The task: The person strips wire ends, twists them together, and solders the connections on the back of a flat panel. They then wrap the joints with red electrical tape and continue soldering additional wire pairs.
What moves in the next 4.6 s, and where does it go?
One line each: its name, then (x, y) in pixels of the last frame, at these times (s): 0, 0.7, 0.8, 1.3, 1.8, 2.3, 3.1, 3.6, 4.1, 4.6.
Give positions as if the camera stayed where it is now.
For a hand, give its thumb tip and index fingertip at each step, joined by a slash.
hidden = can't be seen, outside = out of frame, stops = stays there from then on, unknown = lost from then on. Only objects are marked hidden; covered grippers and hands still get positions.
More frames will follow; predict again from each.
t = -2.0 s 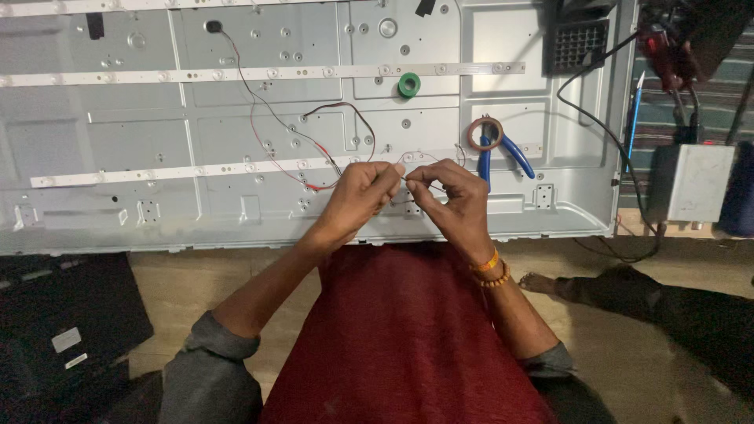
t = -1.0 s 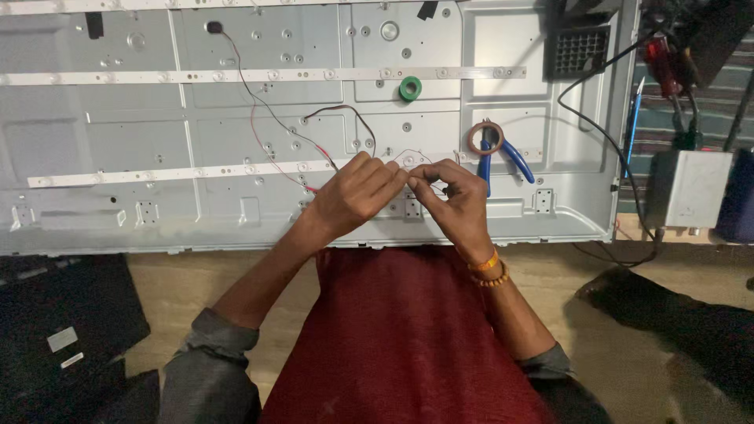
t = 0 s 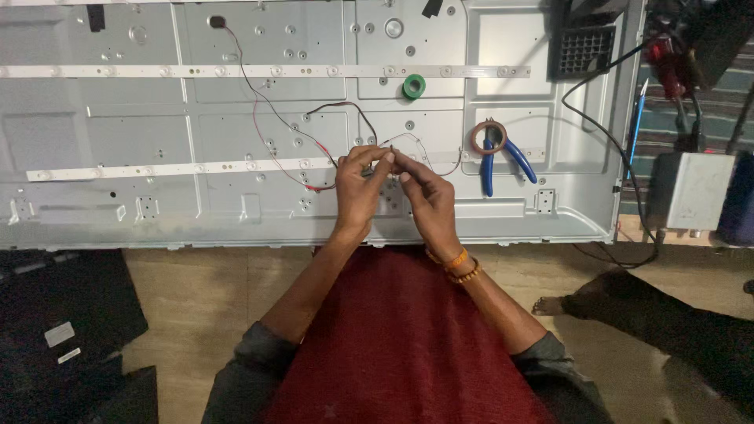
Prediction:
green solder spool: (413, 86) (435, 99) (444, 116) stops
gray soldering iron: hidden hidden hidden outside (658, 28) (450, 192) (442, 189) (442, 189) (442, 189) (451, 190)
thin red and black wires: (391, 155) (386, 136) (392, 136) (398, 141) (401, 136) (410, 137) stops
left hand: (393, 158)/(394, 154) (386, 134)/(387, 131) (394, 134)/(393, 131) (403, 133)/(399, 134) (406, 133)/(404, 133) (413, 137)/(413, 139) stops
right hand: (401, 175)/(396, 154) (428, 108)/(429, 81) (441, 124)/(440, 98) (577, 26)/(642, 17) (661, 25)/(659, 6) (442, 187)/(453, 171) (433, 180)/(443, 163) (434, 181)/(442, 164) (433, 182)/(444, 163) (442, 182)/(453, 164)

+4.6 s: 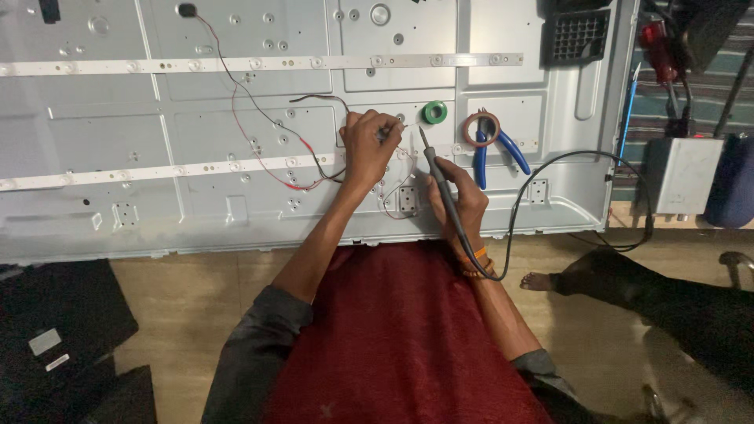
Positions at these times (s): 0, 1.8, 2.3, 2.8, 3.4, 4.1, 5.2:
blue-handled wire cutters: (494, 147) (494, 147) (494, 147) (494, 147) (483, 132) (411, 162) (411, 169)
gray soldering iron: (441, 186) (448, 186) outside hidden hidden hidden hidden
thin red and black wires: (398, 130) (397, 129) (384, 133) (383, 128) (386, 125) (396, 132) (398, 139)
left hand: (401, 128)/(398, 130) (400, 128)/(397, 129) (387, 134)/(383, 134) (382, 130)/(381, 127) (387, 127)/(388, 127) (391, 134)/(400, 129) (398, 133)/(398, 134)
right hand: (432, 177)/(442, 158) (440, 182)/(450, 162) outside outside (469, 161)/(506, 115) (414, 168)/(416, 145) (408, 171)/(413, 149)

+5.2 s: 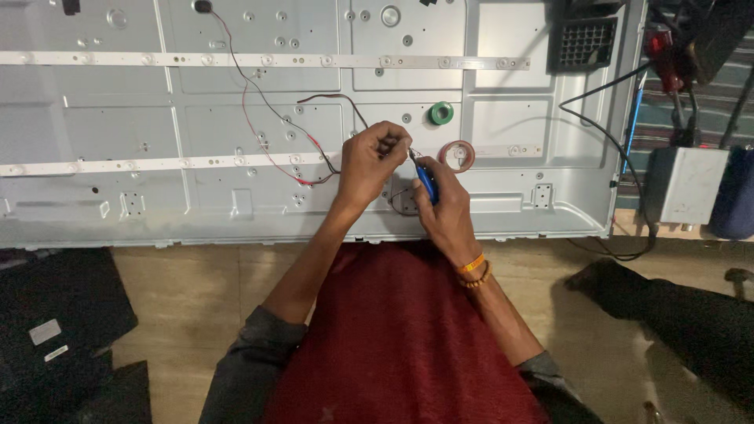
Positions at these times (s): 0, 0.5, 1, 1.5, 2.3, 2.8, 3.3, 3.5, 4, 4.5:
red electrical tape roll: (456, 155) (456, 155) (456, 155) (446, 157) (416, 204) (377, 143) (384, 160) (393, 179) (433, 156) (428, 99)
blue-handled wire cutters: (424, 178) (485, 169) (492, 138) stops
thin red and black wires: (406, 147) (369, 126) (369, 126) (358, 115) (358, 115) (358, 115) (358, 115) (358, 115) (367, 111) (380, 110)
left hand: (408, 141)/(407, 141) (328, 235)/(315, 243) (373, 135)/(363, 129) (413, 169)/(411, 150) (398, 202)/(394, 194) (367, 131)/(373, 131) (377, 155)/(380, 154) (361, 151)/(369, 138) (365, 112)/(359, 100) (373, 111)/(370, 108)
right hand: (417, 179)/(422, 157) (476, 170)/(487, 148) (483, 148)/(507, 122) (439, 176)/(448, 166) (420, 188)/(412, 190) (451, 150)/(450, 147) (382, 178)/(383, 144) (394, 182)/(391, 176) (438, 159)/(436, 164) (405, 120)/(423, 105)

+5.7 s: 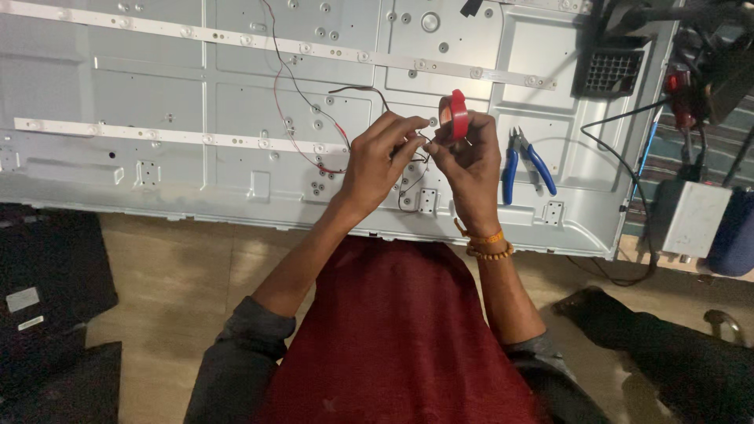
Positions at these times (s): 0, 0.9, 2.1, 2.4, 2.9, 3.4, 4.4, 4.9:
red electrical tape roll: (454, 118) (443, 120) (410, 175) (407, 178) (411, 178) (409, 172) (417, 174) (422, 162)
thin red and black wires: (423, 138) (416, 147) (403, 150) (406, 153) (403, 153) (406, 154) (428, 158) (425, 176)
left hand: (421, 142)/(424, 121) (409, 156)/(405, 148) (395, 154)/(396, 153) (395, 158)/(396, 158) (392, 156)/(392, 155) (399, 171)/(399, 159) (413, 181)/(414, 171) (419, 181)/(413, 177)
right hand: (430, 146)/(455, 125) (426, 152)/(443, 126) (406, 195)/(409, 179) (400, 195)/(411, 178) (407, 190)/(420, 167) (409, 185)/(417, 165) (423, 181)/(429, 173) (427, 180)/(433, 175)

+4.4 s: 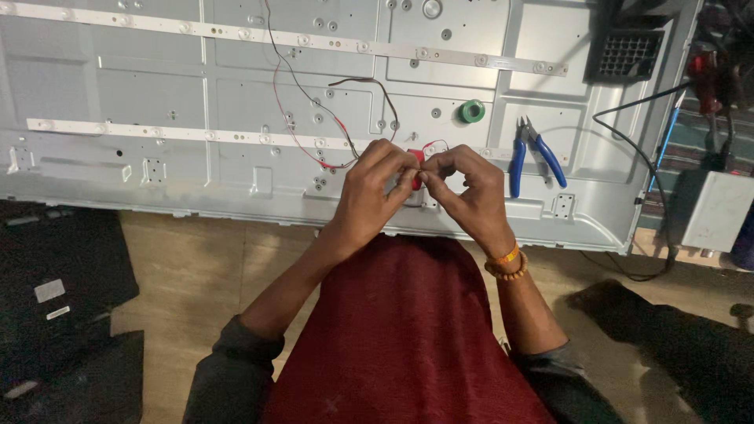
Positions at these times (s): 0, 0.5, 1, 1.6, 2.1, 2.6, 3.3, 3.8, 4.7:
red electrical tape roll: (416, 167) (421, 155) (417, 175) (413, 154) (429, 138) (418, 116) (423, 143) (416, 124) (403, 128)
thin red and black wires: (426, 151) (424, 170) (421, 169) (418, 148) (404, 142) (410, 141) (423, 141) (416, 148) (417, 126)
left hand: (412, 175)/(412, 165) (418, 175)/(412, 171) (416, 173)/(412, 159) (412, 154)/(410, 148) (401, 143)/(405, 135) (400, 136)/(407, 140) (410, 147)/(409, 137) (402, 126)/(398, 122) (391, 107)/(387, 105)
right hand: (423, 175)/(428, 166) (427, 173)/(433, 169) (425, 176)/(427, 165) (429, 150)/(431, 141) (447, 152)/(426, 146) (416, 150)/(424, 139) (428, 149)/(442, 140) (426, 145)/(444, 125) (441, 138)/(434, 127)

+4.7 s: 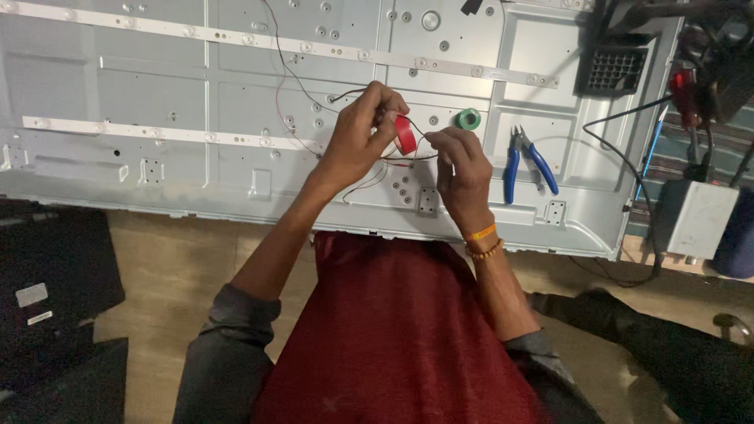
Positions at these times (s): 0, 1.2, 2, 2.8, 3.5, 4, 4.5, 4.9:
red electrical tape roll: (404, 134) (413, 125) (405, 131) (410, 148) (388, 144) (395, 115) (406, 143) (411, 163)
thin red and black wires: (418, 132) (408, 148) (404, 142) (410, 138) (407, 161) (405, 143) (423, 142) (422, 146)
left hand: (393, 113)/(389, 111) (399, 137)/(399, 137) (402, 144)/(399, 128) (405, 140)/(403, 131) (390, 141)/(387, 139) (385, 120)/(392, 144) (402, 168)/(414, 122) (397, 169)/(418, 140)
right hand: (441, 145)/(435, 133) (434, 108)/(431, 107) (412, 144)/(415, 133) (415, 139)/(419, 134) (415, 150)/(415, 150) (412, 142)/(413, 134) (426, 132)/(429, 131) (428, 138)/(424, 138)

